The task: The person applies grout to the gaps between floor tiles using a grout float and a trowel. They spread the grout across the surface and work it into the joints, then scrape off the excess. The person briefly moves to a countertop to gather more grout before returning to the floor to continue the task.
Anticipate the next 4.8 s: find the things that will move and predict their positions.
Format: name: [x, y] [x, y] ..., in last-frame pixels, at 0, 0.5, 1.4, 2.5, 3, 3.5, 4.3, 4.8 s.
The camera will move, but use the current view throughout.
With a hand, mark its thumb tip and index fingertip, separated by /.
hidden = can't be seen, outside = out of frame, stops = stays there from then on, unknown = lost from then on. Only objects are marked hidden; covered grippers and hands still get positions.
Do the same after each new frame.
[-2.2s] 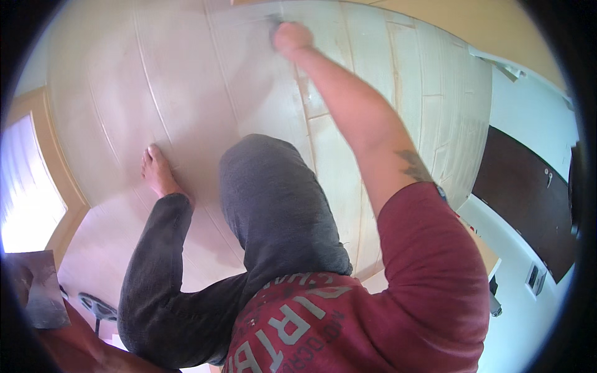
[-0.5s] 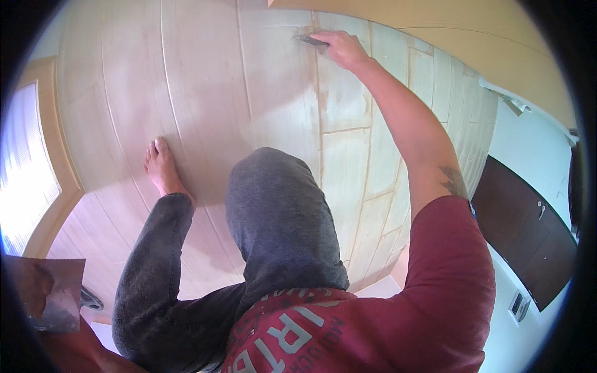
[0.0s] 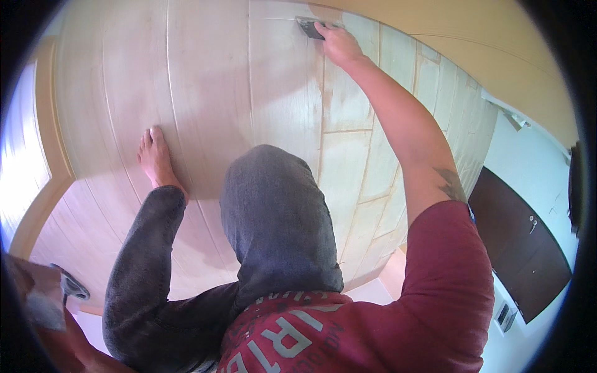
small dark grout scraper: [311, 28] [326, 13] [328, 8] [303, 25] [286, 28] [267, 25] [261, 29] [296, 16]
wide steel plate with grout: hidden hidden hidden [37, 240] [26, 247] [36, 270] [41, 267] [45, 266]
right hand: [326, 36]/[317, 22] [340, 22]/[326, 11] [341, 15]/[333, 3] [322, 37]/[315, 28] [305, 40]/[294, 27] [288, 39]/[278, 23] [277, 39]/[268, 24] [301, 30]/[299, 27]

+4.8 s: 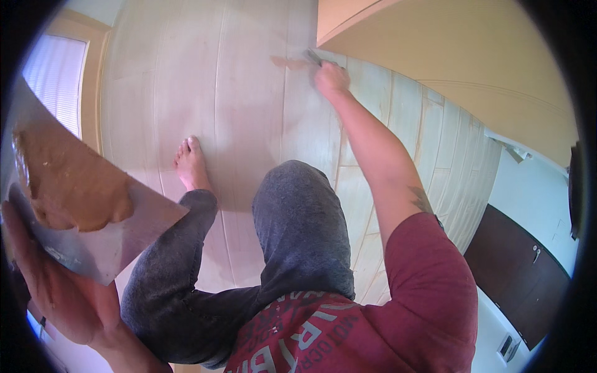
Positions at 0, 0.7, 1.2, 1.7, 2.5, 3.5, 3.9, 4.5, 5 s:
small dark grout scraper: [313, 58] [280, 77] [271, 72] [282, 90] [288, 57] [331, 90] [338, 101] [353, 130] [346, 123]
wide steel plate with grout: [82, 189] [88, 180] [80, 177] [82, 183] [81, 195] [76, 175] [78, 160] [82, 162] [101, 106]
left hand: [23, 231]/[19, 175] [22, 222]/[16, 155] [36, 246]/[25, 201] [38, 248]/[27, 209] [39, 268]/[14, 207] [26, 224]/[23, 180] [26, 207]/[27, 159] [24, 211]/[29, 158] [16, 156]/[40, 90]
right hand: [316, 70]/[315, 68] [295, 80]/[290, 70] [283, 80]/[277, 78] [300, 86]/[286, 82] [284, 73]/[283, 74] [329, 96]/[329, 96] [334, 105]/[333, 104] [350, 138]/[351, 137] [340, 137]/[341, 134]

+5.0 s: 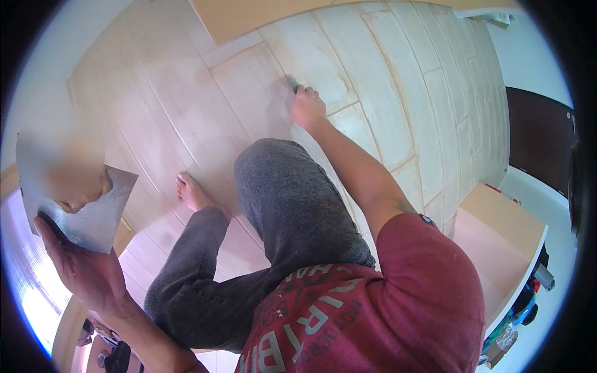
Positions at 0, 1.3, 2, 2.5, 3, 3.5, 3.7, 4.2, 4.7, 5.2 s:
small dark grout scraper: [293, 84] [327, 127] [298, 97] [237, 164] [362, 80] [323, 98] [324, 94] [310, 74] [294, 93] [289, 136]
wide steel plate with grout: [75, 194] [72, 167] [57, 181] [89, 185] [114, 53] [143, 91] [140, 134] [160, 167] [158, 171] [156, 173]
left hand: [45, 236]/[43, 205] [38, 205]/[48, 173] [37, 224]/[43, 175] [89, 243]/[61, 191] [86, 78]/[103, 34] [121, 89]/[136, 79] [123, 133]/[136, 128] [136, 162]/[151, 164] stops
right hand: [295, 99]/[296, 96] [337, 135]/[333, 131] [315, 95]/[302, 91] [275, 142]/[235, 130] [384, 89]/[348, 63] [329, 103]/[322, 92] [328, 98]/[324, 89] [311, 84]/[315, 83] [292, 113]/[299, 104] [294, 151]/[300, 141]

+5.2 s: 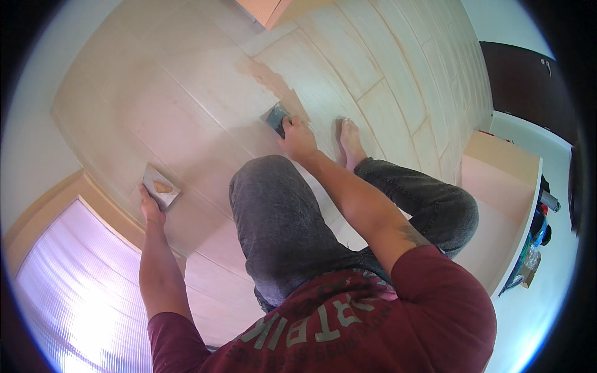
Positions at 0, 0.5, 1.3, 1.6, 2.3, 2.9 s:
small dark grout scraper: [278, 118] [250, 64] [319, 138] [305, 136] [318, 159] [323, 129]
right hand: [286, 131]/[289, 121] [265, 64]/[252, 60] [330, 147]/[321, 139] [315, 150]/[315, 136] [323, 174]/[327, 159] [319, 133]/[318, 142]

